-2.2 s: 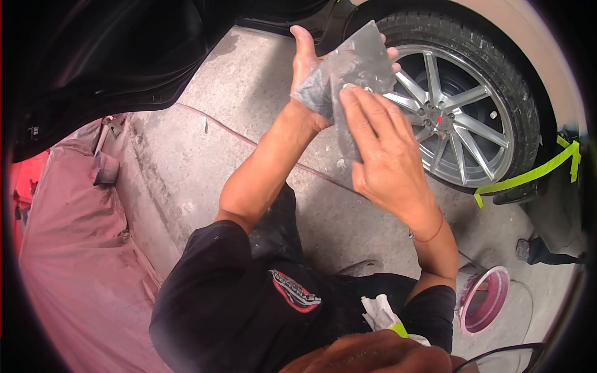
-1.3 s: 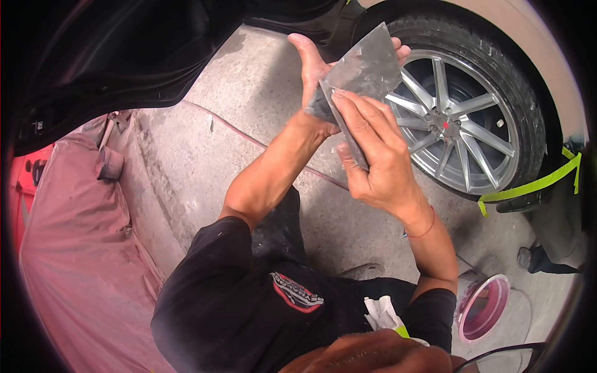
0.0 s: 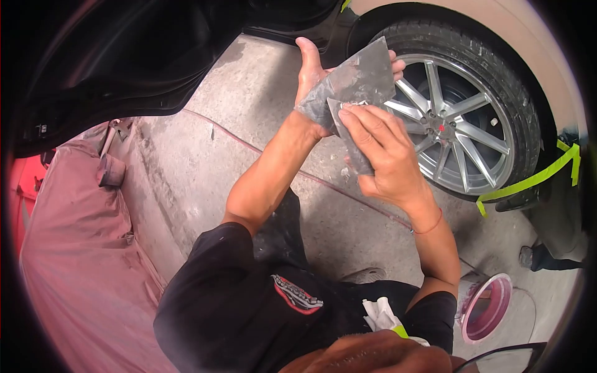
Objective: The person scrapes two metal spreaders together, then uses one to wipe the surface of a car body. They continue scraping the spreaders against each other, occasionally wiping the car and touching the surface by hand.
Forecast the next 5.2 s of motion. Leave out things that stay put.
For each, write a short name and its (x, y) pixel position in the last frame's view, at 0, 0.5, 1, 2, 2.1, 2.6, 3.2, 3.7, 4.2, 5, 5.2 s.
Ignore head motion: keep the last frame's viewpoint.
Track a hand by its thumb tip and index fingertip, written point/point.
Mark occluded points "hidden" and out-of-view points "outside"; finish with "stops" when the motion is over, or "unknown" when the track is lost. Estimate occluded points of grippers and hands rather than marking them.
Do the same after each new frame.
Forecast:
rectangular metal spreader: (353, 84) (354, 81) (363, 80) (355, 83) (355, 81) (359, 82) (349, 85) (362, 84) (364, 104) (347, 90) (349, 86)
rectangular metal spreader: (354, 132) (348, 128) (362, 109) (353, 127) (351, 126) (356, 116) (355, 130) (359, 121) (391, 85) (356, 134) (353, 128)
left hand: (290, 41)/(387, 57) (274, 46)/(382, 50) (291, 60)/(388, 55) (285, 43)/(386, 51) (280, 44)/(384, 48) (285, 54)/(387, 52) (287, 40)/(383, 54) (284, 51)/(391, 53) (309, 49)/(399, 57) (278, 38)/(388, 55) (272, 43)/(387, 52)
right hand: (360, 161)/(344, 115) (346, 148)/(339, 102) (342, 126)/(350, 85) (348, 150)/(345, 105) (344, 148)/(343, 103) (347, 132)/(350, 90) (359, 158)/(347, 111) (347, 144)/(348, 98) (384, 99)/(386, 60) (360, 155)/(349, 116) (364, 157)/(348, 108)

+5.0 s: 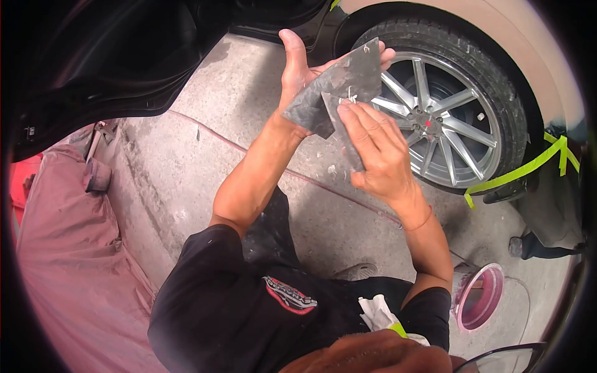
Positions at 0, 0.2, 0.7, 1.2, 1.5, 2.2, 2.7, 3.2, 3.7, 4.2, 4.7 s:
rectangular metal spreader: (340, 86) (341, 82) (350, 77) (346, 97) (336, 83) (341, 78) (343, 91) (338, 83) (337, 81) (340, 99) (339, 80)
rectangular metal spreader: (349, 129) (346, 123) (340, 115) (365, 95) (348, 115) (342, 111) (363, 98) (345, 122) (347, 104) (378, 97) (324, 133)
left hand: (273, 34)/(379, 52) (266, 38)/(379, 49) (271, 47)/(379, 49) (289, 58)/(378, 47) (272, 36)/(368, 46) (258, 49)/(370, 43) (285, 52)/(376, 42) (282, 32)/(371, 48) (268, 44)/(367, 38) (292, 39)/(379, 52) (282, 40)/(360, 48)
right hand: (352, 149)/(342, 111) (356, 151)/(342, 103) (339, 130)/(336, 88) (357, 106)/(358, 75) (359, 143)/(343, 97) (333, 129)/(335, 86) (354, 106)/(355, 75) (352, 146)/(339, 101) (335, 118)/(341, 80) (375, 95)/(369, 72) (329, 157)/(312, 117)

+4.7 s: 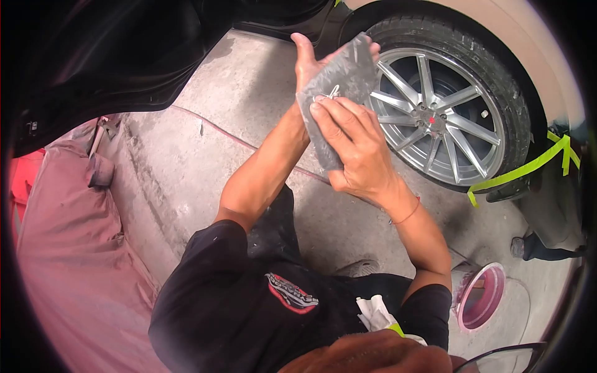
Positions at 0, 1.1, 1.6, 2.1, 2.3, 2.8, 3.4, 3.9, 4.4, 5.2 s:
rectangular metal spreader: (343, 75) (340, 75) (353, 73) (367, 108) (359, 86) (372, 72) (353, 70) (358, 70) (352, 70) (355, 81)
rectangular metal spreader: (328, 126) (433, 82) (353, 109) (407, 74) (370, 92) (364, 92) (352, 106) (359, 93) (346, 110) (371, 95)
left hand: (286, 34)/(365, 43) (284, 28)/(366, 33) (302, 34)/(376, 44) (385, 91)/(393, 68) (348, 46)/(387, 53) (350, 43)/(385, 42) (306, 28)/(372, 33) (293, 36)/(375, 41) (303, 28)/(373, 41) (319, 37)/(374, 45)
right hand: (333, 150)/(316, 110) (423, 85)/(436, 67) (340, 135)/(347, 86) (405, 70)/(401, 57) (353, 114)/(377, 71) (347, 111)/(369, 71) (344, 130)/(349, 85) (344, 106)/(356, 71) (346, 120)/(355, 80) (368, 93)/(372, 66)

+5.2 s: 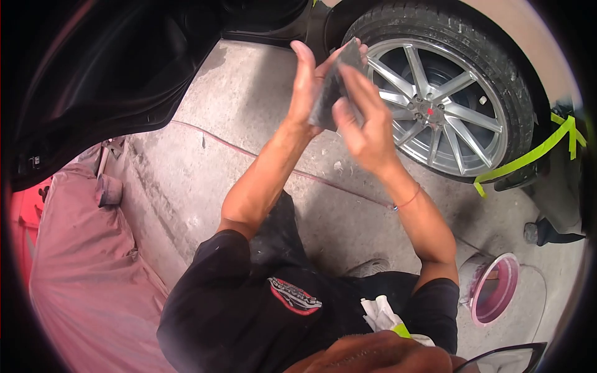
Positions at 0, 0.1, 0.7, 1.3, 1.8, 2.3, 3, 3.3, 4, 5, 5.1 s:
rectangular metal spreader: (334, 84) (330, 80) (343, 98) (344, 92) (350, 95) (352, 82) (358, 66) (353, 67) (323, 54) (384, 97) (371, 87)
rectangular metal spreader: (351, 98) (329, 116) (367, 78) (372, 66) (395, 79) (372, 86) (351, 92) (361, 77) (420, 85) (377, 148) (391, 135)
left hand: (287, 45)/(352, 43) (276, 42)/(352, 48) (322, 50)/(364, 48) (331, 49)/(357, 41) (357, 78)/(361, 48) (360, 69)/(355, 54) (298, 46)/(367, 43) (323, 49)/(369, 46) (316, 37)/(322, 23) (379, 78)/(389, 84) (365, 62)/(375, 66)
right hand: (347, 97)/(349, 66) (326, 138)/(322, 96) (356, 76)/(365, 50) (367, 67)/(366, 48) (404, 55)/(390, 54) (368, 109)/(372, 70) (334, 110)/(345, 70) (344, 86)/(360, 55) (438, 72)/(421, 66) (389, 107)/(402, 68) (385, 116)/(402, 67)

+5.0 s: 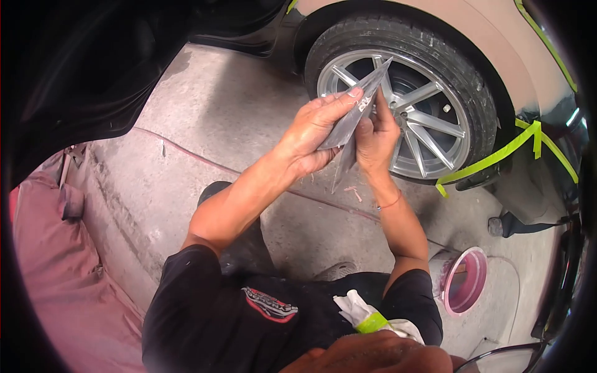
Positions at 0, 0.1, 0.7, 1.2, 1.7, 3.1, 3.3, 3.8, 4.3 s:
rectangular metal spreader: (356, 107) (344, 98) (309, 102) (347, 120) (380, 138) (340, 84) (320, 74) (324, 66) (362, 98)
rectangular metal spreader: (347, 157) (361, 144) (377, 115) (362, 114) hidden (361, 116) (339, 128) (356, 123) (370, 120)
left hand: (353, 89)/(361, 95) (341, 73)/(348, 78) (316, 90)/(320, 47) (282, 58)/(273, 34) (381, 145)/(379, 107) (338, 109)/(328, 88) (308, 65)/(323, 76) (326, 75)/(336, 104) (357, 104)/(365, 101)
right hand: (362, 118)/(373, 80) (357, 126)/(373, 79) (381, 110)/(388, 98) (358, 112)/(364, 103) (426, 100)/(394, 87) (347, 137)/(375, 87) (310, 165)/(348, 93) (328, 152)/(347, 89) (389, 99)/(373, 86)

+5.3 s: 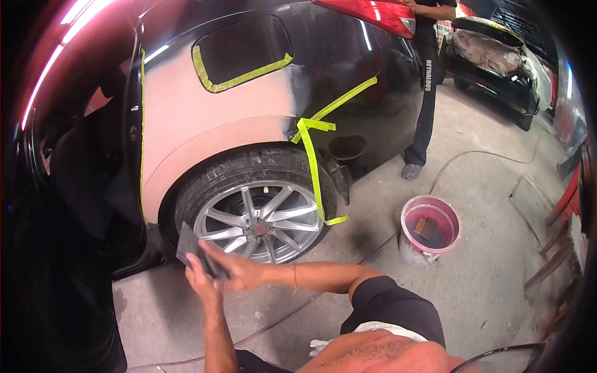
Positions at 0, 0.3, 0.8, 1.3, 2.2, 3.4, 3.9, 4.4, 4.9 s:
rectangular metal spreader: (188, 246) (182, 251) (213, 269) (176, 254) (180, 263) (187, 258) (183, 256) (207, 255) (222, 265)
rectangular metal spreader: (215, 263) (210, 272) (209, 246) (222, 227) (203, 294) (202, 290) (205, 296) (232, 214) (234, 221)
left hand: (187, 255)/(200, 247) (176, 258)/(194, 249) (208, 271)/(197, 261) (163, 262)/(159, 257) (157, 264)/(179, 240) (181, 261)/(187, 252) (145, 275)/(185, 244) (191, 258)/(202, 250) (207, 254)/(211, 249)
right hand: (216, 289)/(205, 242) (212, 296)/(202, 247) (218, 244)/(209, 222) (236, 232)/(224, 215) (222, 311)/(189, 293) (204, 301)/(187, 274) (217, 314)/(191, 288) (231, 200)/(222, 204) (233, 211)/(232, 214)

